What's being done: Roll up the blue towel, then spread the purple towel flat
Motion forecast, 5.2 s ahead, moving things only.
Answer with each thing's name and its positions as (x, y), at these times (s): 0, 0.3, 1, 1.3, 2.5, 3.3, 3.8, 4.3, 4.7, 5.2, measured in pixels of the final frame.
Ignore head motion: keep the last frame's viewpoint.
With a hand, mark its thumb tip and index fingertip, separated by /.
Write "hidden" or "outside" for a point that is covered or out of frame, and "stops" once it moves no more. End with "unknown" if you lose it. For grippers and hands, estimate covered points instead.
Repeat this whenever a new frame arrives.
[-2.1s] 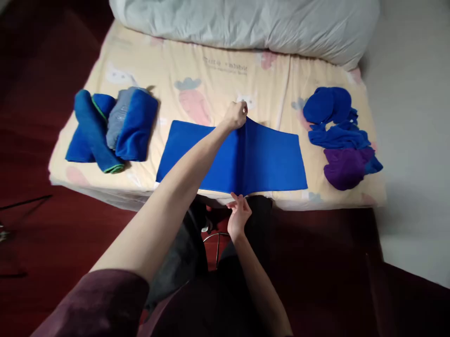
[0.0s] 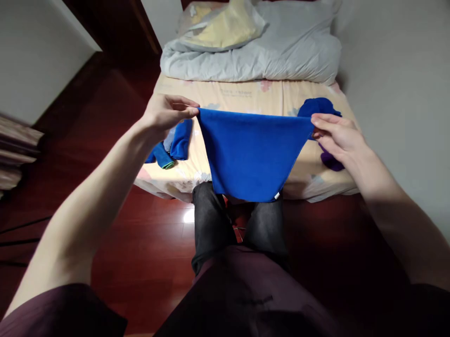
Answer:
blue towel: (252, 153) (248, 117) (243, 148) (243, 148) (241, 155) (241, 156) (241, 156) (241, 151) stops
right hand: (307, 119)/(311, 116) (293, 85)/(296, 87) (262, 171)/(267, 171) (263, 170)/(270, 170) (261, 148)/(267, 146) (260, 129)/(265, 131) (257, 130)/(261, 129) (258, 128)/(258, 122) (246, 137)/(248, 128) (262, 169)/(265, 160)

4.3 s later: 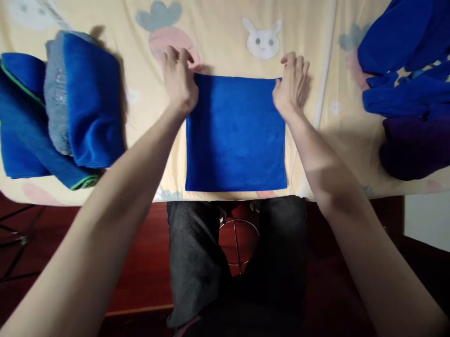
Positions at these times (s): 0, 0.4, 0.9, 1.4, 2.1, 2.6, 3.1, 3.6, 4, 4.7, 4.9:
blue towel: (236, 133) (237, 134) (237, 134) (237, 135) (237, 144) stops
left hand: (204, 79)/(200, 65) (230, 108)/(218, 87) (198, 192)/(190, 171) (191, 195)/(191, 186) (190, 198)/(189, 198) (191, 200)/(203, 190) (189, 194)/(196, 184) (190, 191)/(193, 191) (189, 188)/(190, 186) (190, 183)/(191, 181) (190, 183)/(189, 180)
right hand: (273, 83)/(275, 67) (246, 108)/(251, 83) (276, 178)/(282, 160) (285, 193)/(286, 180) (285, 197)/(280, 186) (287, 195)/(274, 181) (286, 189)/(279, 180) (283, 187)/(281, 185) (283, 185)/(281, 184) (282, 181)/(281, 180) (282, 181)/(282, 182)

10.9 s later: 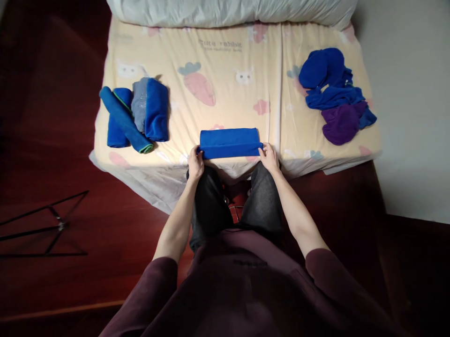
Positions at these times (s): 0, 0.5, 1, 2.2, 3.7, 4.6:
left hand: (201, 151)/(201, 146) (200, 150)/(202, 146) (200, 150)/(202, 150) (210, 161)/(207, 148) (199, 149)/(198, 146) (210, 164)/(209, 161)
right hand: (260, 149)/(260, 144) (261, 150)/(260, 143) (261, 150)/(258, 146) (255, 158)/(254, 147) (259, 148)/(260, 143) (261, 149)/(259, 148)

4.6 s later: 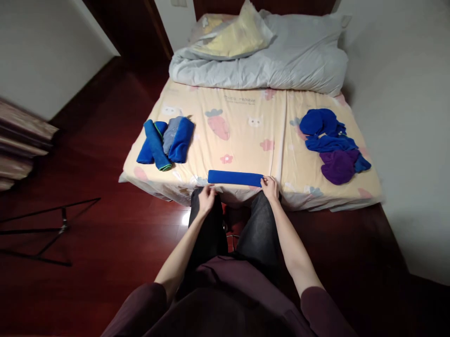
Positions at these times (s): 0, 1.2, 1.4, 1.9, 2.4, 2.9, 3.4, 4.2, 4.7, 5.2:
blue towel: (236, 178) (236, 172) (236, 167) (199, 151) (171, 142) (172, 141) (172, 141) (168, 148) stops
right hand: (262, 179)/(261, 178) (262, 181)/(261, 180) (262, 183)/(263, 176) (189, 168)/(195, 154) (163, 159)/(168, 150) (166, 159)/(171, 148) (166, 158)/(171, 147) (196, 178)/(208, 164) (269, 197)/(270, 194) unknown

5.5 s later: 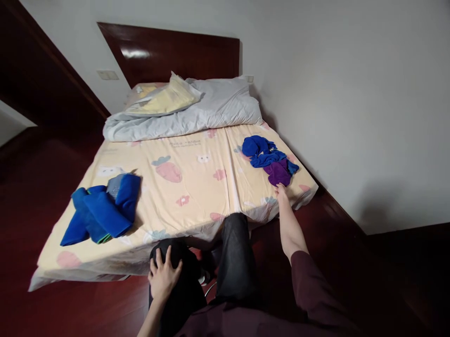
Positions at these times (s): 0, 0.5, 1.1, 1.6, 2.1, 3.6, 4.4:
purple towel: (278, 172) (272, 167) (255, 175) (200, 236) (176, 278) (197, 272) (156, 314)
left hand: (179, 259)/(169, 247) (179, 257)/(169, 246) (177, 258)/(169, 247) (184, 268)/(178, 256) (169, 290)/(177, 277) (158, 284)/(172, 272) outside
right hand: (276, 182)/(278, 182) (278, 171)/(279, 168) (256, 160)/(255, 155) (183, 267)/(162, 271) (184, 267)/(170, 269) (208, 259)/(201, 262) (240, 325)/(245, 314)

